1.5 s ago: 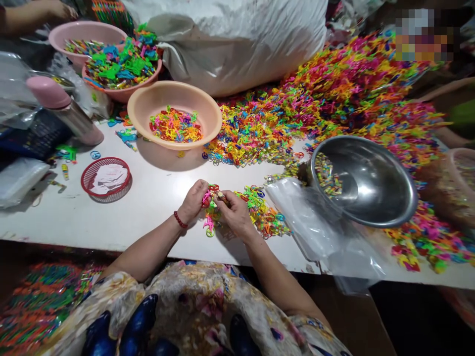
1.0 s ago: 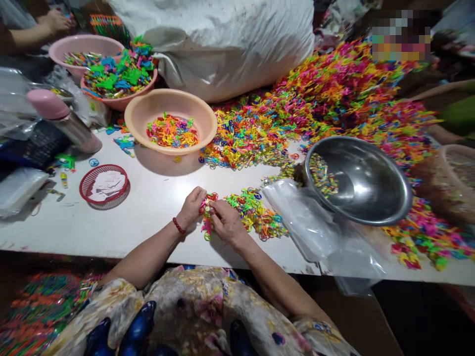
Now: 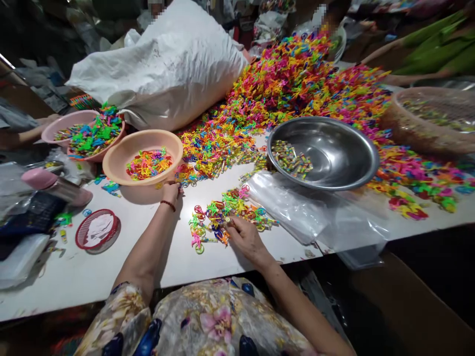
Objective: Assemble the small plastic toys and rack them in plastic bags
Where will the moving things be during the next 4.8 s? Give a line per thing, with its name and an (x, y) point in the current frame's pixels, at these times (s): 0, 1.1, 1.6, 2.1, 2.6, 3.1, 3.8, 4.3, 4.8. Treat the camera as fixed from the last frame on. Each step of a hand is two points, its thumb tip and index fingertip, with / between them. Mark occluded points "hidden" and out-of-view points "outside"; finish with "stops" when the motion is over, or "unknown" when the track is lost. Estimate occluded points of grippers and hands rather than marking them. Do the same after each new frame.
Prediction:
yellow toy bicycle with purple wheels: hidden (187, 227) (186, 222) (193, 219) (193, 221) (192, 222) (192, 223) (201, 224) (201, 224)
green toy bicycle with blue wheels: hidden hidden hidden hidden hidden hidden hidden (191, 183) (178, 189)
left hand: (183, 180)/(177, 181) (193, 214)/(191, 216) (189, 211)/(186, 215) (194, 213)/(194, 215) (193, 212)/(192, 216) (192, 213)/(191, 217) (193, 215)/(193, 219) (195, 191)/(192, 193) (181, 192)/(177, 189)
right hand: (227, 223)/(228, 233) (200, 228)/(190, 220) (200, 223)/(197, 220) (201, 224)/(201, 230) (203, 226)/(202, 223) (202, 226)/(202, 223) (200, 230)/(198, 229) (209, 226)/(207, 227) (217, 178)/(216, 173)

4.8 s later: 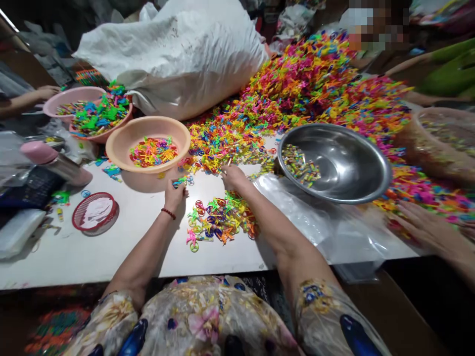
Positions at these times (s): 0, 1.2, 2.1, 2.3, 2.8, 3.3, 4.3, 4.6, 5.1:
green toy bicycle with blue wheels: (182, 181) (180, 209) (180, 209) (180, 209) (180, 209) (180, 209) (180, 209) (180, 209) (186, 211)
orange toy bicycle with red wheels: hidden (161, 198) (179, 232) (182, 237) (187, 252) (184, 252) (189, 251) (188, 245) hidden
left hand: (185, 184)/(180, 180) (173, 201)/(167, 199) (179, 234)/(182, 227) (181, 243)/(181, 234) (189, 249)/(184, 235) (184, 238)/(181, 242) (189, 239)/(185, 245) (184, 230)/(185, 235) (181, 209)/(179, 210)
right hand: (222, 174)/(222, 170) (193, 219)/(196, 224) (200, 254)/(200, 245) (201, 254)/(201, 250) (190, 257)/(186, 251) (192, 253)/(192, 255) (188, 264)/(184, 259) (195, 253)/(191, 249) (214, 237)/(213, 235)

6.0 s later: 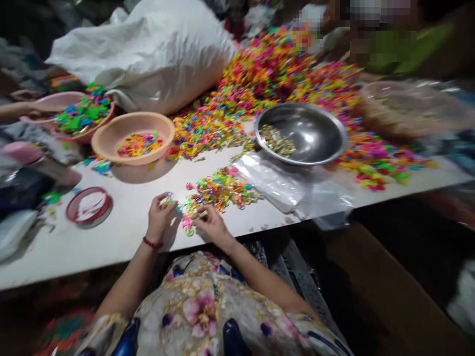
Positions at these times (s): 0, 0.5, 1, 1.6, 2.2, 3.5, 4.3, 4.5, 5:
green toy bicycle with blue wheels: (173, 204) (182, 219) (187, 219) (184, 219) (193, 206) hidden hidden hidden hidden
yellow toy bicycle with red wheels: hidden hidden hidden hidden hidden (161, 190) (159, 201) (163, 207) (166, 216)
left hand: (176, 201)/(170, 197) (178, 204)/(178, 211) (185, 206)/(184, 215) (186, 204)/(183, 215) (187, 174)/(189, 177) (165, 190)/(158, 184) (161, 198)/(158, 194) (165, 204)/(163, 198) (168, 210)/(166, 208)
right hand: (192, 221)/(195, 213) (191, 217)/(190, 217) (191, 218)/(190, 218) (189, 221)/(184, 218) (204, 207)/(200, 201) (205, 174)/(205, 166) (171, 209)/(174, 202) (166, 213)/(166, 205) (171, 217)/(173, 213)

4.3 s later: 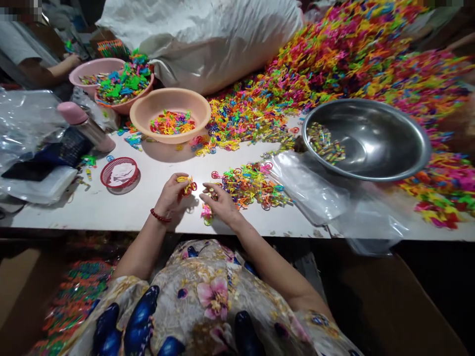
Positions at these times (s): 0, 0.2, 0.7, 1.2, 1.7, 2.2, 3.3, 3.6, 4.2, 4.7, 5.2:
yellow toy bicycle with red wheels: (187, 184) (192, 190) (192, 200) (184, 198) (174, 191) (194, 192) (203, 198) (202, 199) (200, 202) (215, 192) hidden
left hand: (191, 182)/(187, 176) (196, 189)/(193, 182) (196, 194)/(194, 192) (178, 191)/(177, 189) (171, 190)/(170, 188) (192, 184)/(192, 188) (199, 188)/(198, 192) (197, 188)/(197, 193) (200, 187)/(199, 197) (204, 172)/(205, 178) (201, 157)/(201, 156)
right hand: (200, 194)/(202, 187) (194, 198)/(194, 189) (199, 203)/(199, 199) (185, 197)/(188, 201) (176, 172)/(180, 176) (191, 207)/(185, 199) (203, 201)/(205, 201) (204, 203)/(204, 201) (204, 206)/(200, 204) (220, 196)/(215, 190) (225, 189)/(221, 188)

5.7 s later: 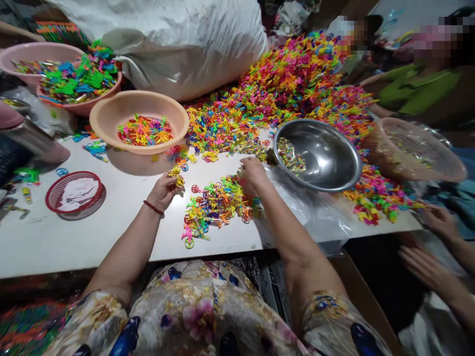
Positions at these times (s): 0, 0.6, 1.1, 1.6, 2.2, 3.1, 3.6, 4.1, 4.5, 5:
yellow toy bicycle: (177, 176) (194, 190) (179, 179) (188, 190) (203, 208) (210, 210) (242, 199) hidden hidden hidden
small metallic toy launcher: hidden hidden (219, 158) (220, 208) (224, 211) (218, 229) (249, 210) (224, 221) (210, 238) (204, 240)
left hand: (180, 179)/(176, 173) (196, 194)/(196, 189) (187, 180)/(179, 178) unknown
right hand: (241, 169)/(237, 165) (231, 163)/(230, 163) (212, 161)/(218, 159) (214, 211)/(210, 206) (213, 209)/(208, 204) (208, 223)/(203, 224) (241, 206)/(242, 197) (215, 218)/(211, 215) (205, 235)/(198, 236) (198, 237)/(192, 239)

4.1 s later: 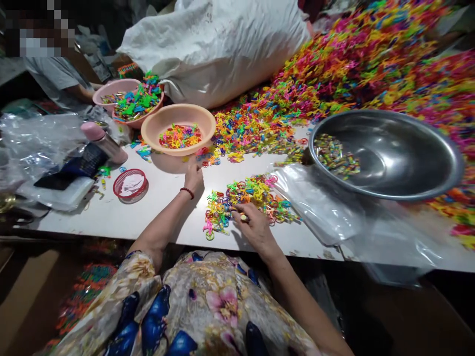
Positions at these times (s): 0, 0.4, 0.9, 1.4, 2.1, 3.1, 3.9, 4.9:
orange toy bicycle with blue wheels: hidden hidden hidden (211, 161) (221, 202) (225, 210) (266, 191) hidden
small metallic toy launcher: (242, 217) (228, 230) (223, 232) (235, 225) (230, 215) (232, 219) hidden hidden
left hand: (201, 169)/(204, 169) (218, 163)/(218, 161) (217, 166)/(218, 155) (211, 159)/(207, 161) (218, 193)/(217, 192) (223, 200)/(222, 198) (211, 168)/(209, 165) (209, 162)/(207, 156)
right hand: (233, 212)/(230, 210) (223, 226)/(217, 227) (217, 228)/(212, 229) (227, 224)/(225, 220) (225, 214)/(222, 210) (225, 217)/(222, 213) (259, 202)/(259, 194) (287, 162)/(288, 160)

